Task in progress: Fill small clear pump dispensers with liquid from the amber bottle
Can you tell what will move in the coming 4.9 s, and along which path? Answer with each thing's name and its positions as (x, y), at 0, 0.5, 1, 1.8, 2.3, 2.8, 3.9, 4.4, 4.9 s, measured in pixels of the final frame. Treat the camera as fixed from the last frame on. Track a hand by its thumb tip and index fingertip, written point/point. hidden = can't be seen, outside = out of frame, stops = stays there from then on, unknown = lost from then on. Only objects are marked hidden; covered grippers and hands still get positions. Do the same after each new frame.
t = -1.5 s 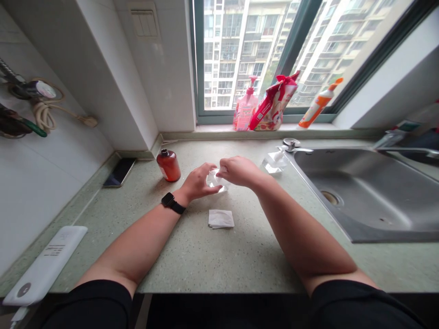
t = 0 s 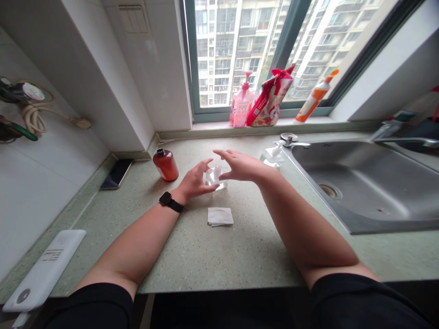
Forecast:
white pump head with tube: hidden hidden (217, 165) (222, 161) (229, 154) (231, 154) (245, 159) (253, 167) (253, 170)
right hand: (220, 178)/(212, 152) (217, 176)/(211, 151) (224, 178)/(213, 159) (222, 167)/(218, 163) (228, 159)/(225, 155) (230, 159)/(228, 155) (247, 165)/(246, 163) (256, 173)/(255, 171) (255, 175)/(252, 171)

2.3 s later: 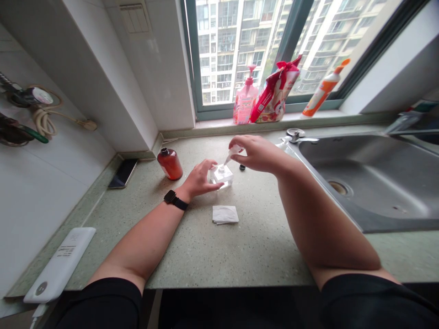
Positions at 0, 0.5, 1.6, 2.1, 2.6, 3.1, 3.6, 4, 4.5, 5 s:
white pump head with tube: (233, 152) (235, 152) (250, 156) (258, 165) (257, 168) stops
left hand: (222, 185)/(218, 167) (222, 185)/(218, 167) (222, 185)/(219, 166) (222, 185)/(219, 166) (222, 185)/(219, 166) (222, 185)/(219, 165) (220, 183)/(219, 163) (215, 166)/(210, 144) (170, 162)/(152, 148) (184, 175)/(175, 161)
right hand: (232, 157)/(229, 153) (234, 157)/(232, 153) (252, 162)/(250, 160) (262, 171)/(260, 168) (260, 172)/(257, 169) (258, 174)/(254, 166) (232, 184)/(223, 166) (230, 186)/(227, 172) (225, 187)/(223, 172) (223, 184)/(222, 170)

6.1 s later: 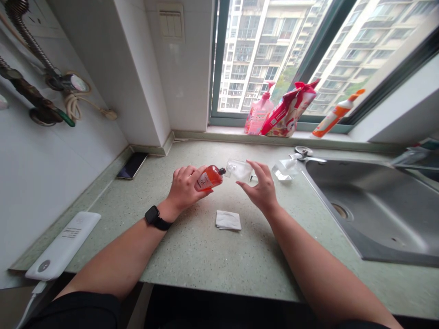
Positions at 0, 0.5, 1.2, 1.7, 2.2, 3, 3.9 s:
right hand: (238, 180)/(246, 160) (239, 180)/(243, 161) (245, 180)/(244, 158) stops

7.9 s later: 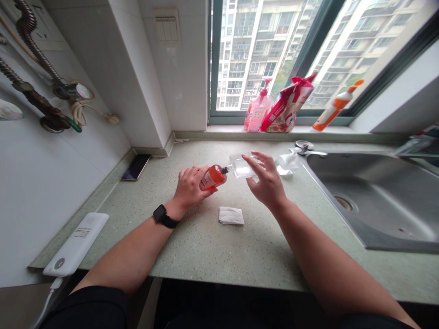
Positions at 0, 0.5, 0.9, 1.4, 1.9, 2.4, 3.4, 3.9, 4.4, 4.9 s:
right hand: (251, 175)/(242, 154) (252, 175)/(243, 154) (251, 175)/(242, 155) (252, 175)/(242, 155) (252, 175)/(243, 155) (253, 174)/(243, 155) (242, 176)/(242, 154) (238, 178)/(241, 154) (238, 177)/(252, 149) (237, 178)/(253, 148)

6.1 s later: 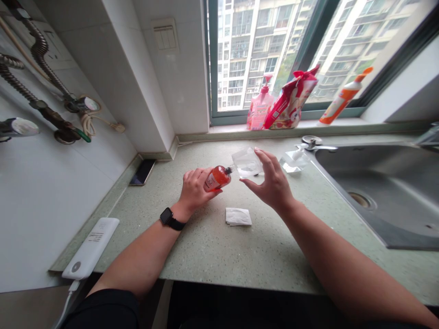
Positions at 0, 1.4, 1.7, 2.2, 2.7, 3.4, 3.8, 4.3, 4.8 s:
clear square dispenser bottle: (247, 163) (246, 162) (246, 162) (246, 162) (246, 162) (246, 162) (244, 161) (235, 154) (230, 149)
right hand: (242, 178)/(256, 148) (243, 177)/(257, 148) (243, 177)/(257, 148) (243, 177)/(257, 148) (243, 178)/(256, 149) (245, 178)/(255, 148) (243, 176)/(251, 146) (238, 170)/(240, 138) (233, 164)/(230, 132)

